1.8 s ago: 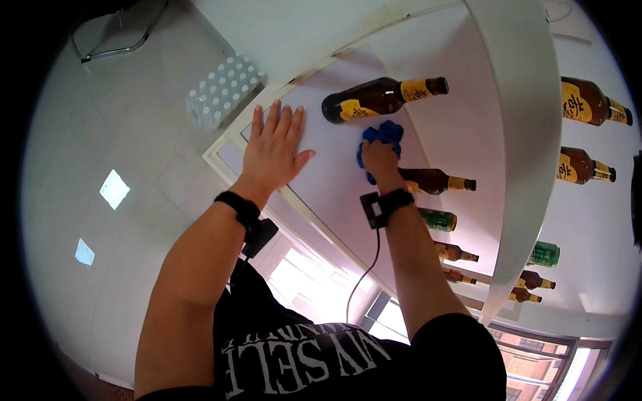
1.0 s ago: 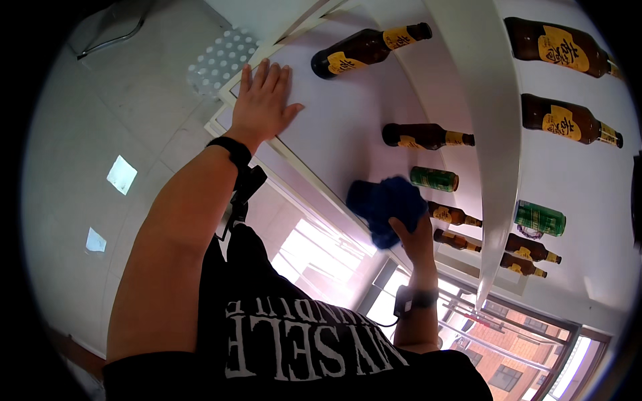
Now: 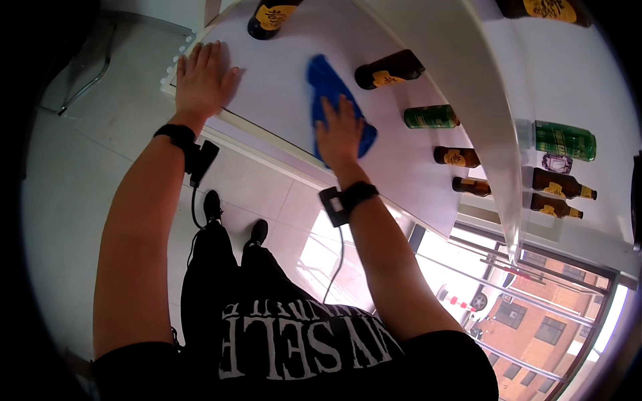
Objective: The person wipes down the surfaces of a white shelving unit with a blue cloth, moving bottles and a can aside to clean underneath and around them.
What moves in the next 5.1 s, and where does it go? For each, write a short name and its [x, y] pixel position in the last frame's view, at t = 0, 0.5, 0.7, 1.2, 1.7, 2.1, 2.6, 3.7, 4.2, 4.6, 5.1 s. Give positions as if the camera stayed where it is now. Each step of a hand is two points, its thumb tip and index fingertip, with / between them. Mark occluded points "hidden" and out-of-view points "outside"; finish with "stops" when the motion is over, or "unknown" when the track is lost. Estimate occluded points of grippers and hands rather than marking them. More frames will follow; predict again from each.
blue cloth: [336, 108] [416, 182] [409, 186] [292, 122] [303, 125] [397, 182] [379, 175] [247, 80] [311, 133] [400, 185] [399, 183]
left hand: [232, 67]/[214, 41] [222, 63]/[210, 38] [225, 63]/[212, 38] [231, 65]/[215, 40] [226, 65]/[212, 40] [225, 65]/[211, 42] [233, 67]/[218, 43] [223, 65]/[216, 41] [224, 64]/[208, 40] [219, 54]/[206, 31] [378, 75]/[378, 48]
right hand: [319, 125]/[325, 101] [405, 185]/[419, 175] [394, 185]/[410, 177] [252, 152]/[265, 112] [305, 163]/[285, 142] [394, 214]/[395, 195] [366, 199]/[368, 175] [223, 134]/[211, 98] [316, 179]/[304, 150] [385, 212]/[398, 189] [381, 212]/[394, 186]

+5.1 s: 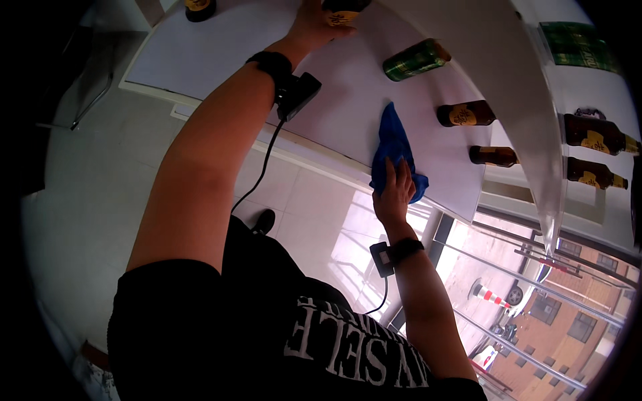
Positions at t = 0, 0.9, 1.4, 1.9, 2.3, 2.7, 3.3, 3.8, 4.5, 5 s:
blue cloth: [395, 155] [399, 157] [365, 150] [311, 88] [315, 78] [350, 50] outside [388, 10] [344, 41] [428, 163]
brown beer bottle with yellow label: [344, 10] [327, 115] [326, 154] [242, 25] [248, 13] [248, 11] [258, 21] [262, 18] [250, 16] [241, 24]
left hand: [345, 30]/[337, 2] [345, 140]/[337, 99] [335, 180]/[328, 141] [274, 68]/[248, 24] [272, 51]/[251, 13] [271, 51]/[249, 12] [259, 68]/[241, 34] [267, 68]/[250, 32] [253, 67]/[232, 32] [249, 67]/[226, 31]
right hand: [377, 192]/[388, 159] [401, 173]/[410, 149] [369, 136]/[376, 113] [315, 125]/[328, 79] [310, 118]/[301, 89] [310, 62]/[308, 41] [340, 15]/[349, 1] [382, 25]/[385, 16] [336, 69]/[342, 45] [413, 186]/[427, 170]

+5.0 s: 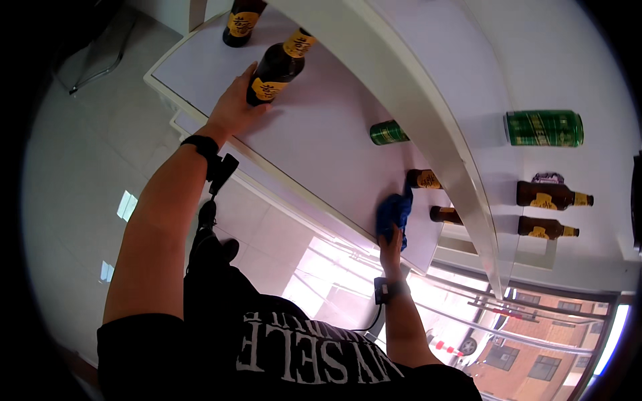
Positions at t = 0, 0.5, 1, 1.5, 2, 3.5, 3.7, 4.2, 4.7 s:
blue cloth: [394, 216] [389, 223] [395, 219] [396, 222] [397, 223] [409, 218] [412, 212] [395, 222] [400, 232]
brown beer bottle with yellow label: [278, 68] [259, 88] [262, 73] [331, 78] [348, 82] [381, 139] hidden hidden hidden
green beer can: [389, 132] [389, 132] [389, 132] [389, 132] [389, 132] [376, 175] [365, 184] [373, 210] [357, 201]
left hand: [266, 105]/[255, 65] [259, 97]/[248, 70] [260, 73]/[241, 46] [323, 67]/[316, 40] [340, 74]/[336, 48] [368, 196]/[388, 169] [360, 198]/[390, 180] [359, 230]/[384, 203] [390, 190]/[380, 196]
right hand: [379, 235]/[393, 222] [369, 231]/[388, 220] [372, 227]/[390, 218] [375, 228]/[392, 219] [377, 228]/[392, 220] [398, 229]/[412, 222] [397, 225]/[416, 214] [401, 230]/[408, 219] [359, 243]/[389, 232]

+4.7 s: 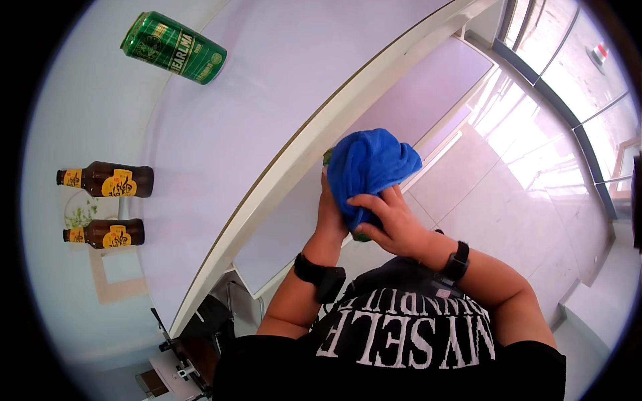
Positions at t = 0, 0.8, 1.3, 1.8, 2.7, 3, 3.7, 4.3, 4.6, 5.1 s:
blue cloth: [368, 168] [383, 149] [366, 173] [369, 176] [384, 148] [369, 176] [379, 165] [386, 163] [379, 170] [376, 175]
green beer can: [343, 193] [357, 203] [341, 188] [352, 197] [371, 200] [345, 183] [357, 199] [316, 179] [305, 177] [300, 179]
left hand: [329, 166]/[351, 158] [314, 174]/[374, 179] [312, 157]/[348, 152] [331, 166]/[361, 153] [348, 177]/[375, 174] [326, 164]/[359, 155] [338, 187]/[363, 182] [312, 179]/[286, 163] [310, 177]/[283, 163] [312, 192]/[303, 185]
right hand: [362, 223]/[354, 196] [396, 143]/[387, 130] [369, 211]/[364, 180] [368, 219]/[359, 189] [383, 158]/[389, 133] [376, 212]/[368, 186] [381, 170]/[381, 144] [393, 146]/[384, 136] [380, 154]/[372, 142] [353, 158]/[348, 143]

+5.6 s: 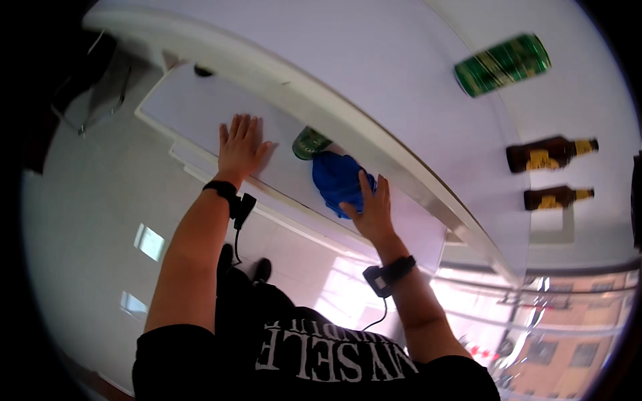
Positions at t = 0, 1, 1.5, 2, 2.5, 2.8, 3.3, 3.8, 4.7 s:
blue cloth: [341, 181] [361, 157] [378, 130] [364, 94] [391, 97] [401, 112] [381, 134] [346, 185] [379, 102]
right hand: [340, 207]/[358, 172] [350, 169]/[347, 150] [359, 140]/[360, 120] [353, 108]/[355, 90] [386, 110]/[385, 103] [391, 116]/[401, 106] [360, 143]/[369, 125] [344, 214]/[338, 193] [365, 119]/[374, 99]

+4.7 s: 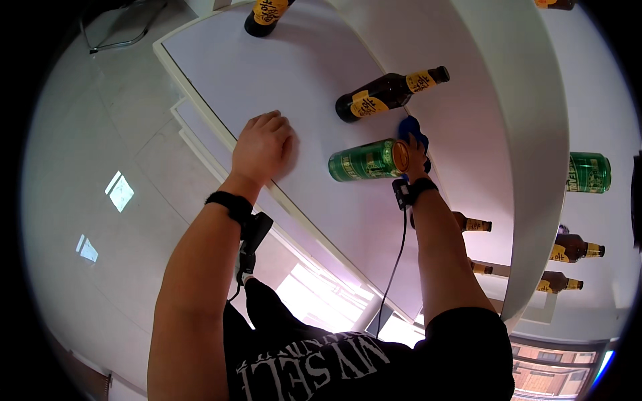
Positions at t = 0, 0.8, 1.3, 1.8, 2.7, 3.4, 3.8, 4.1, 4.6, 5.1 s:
blue cloth: [414, 138] [388, 189] [361, 218] [378, 240] [406, 288] [333, 216] [257, 137] [217, 79] [229, 107] [354, 242]
left hand: [287, 136]/[288, 129] [286, 135]/[287, 128] [280, 128]/[279, 118] [268, 121]/[270, 109] [267, 119]/[264, 112] [298, 146]/[300, 126] [196, 136]/[200, 112] [139, 162]/[141, 138] [175, 139]/[180, 99] [337, 179]/[352, 119]
right hand: [394, 150]/[410, 133] [368, 202]/[376, 180] [315, 230]/[333, 208] [354, 253]/[367, 238] [387, 292]/[401, 284] [302, 242]/[312, 217] [236, 169]/[226, 135] [190, 109]/[180, 79] [210, 141]/[200, 112] [337, 267]/[344, 245]

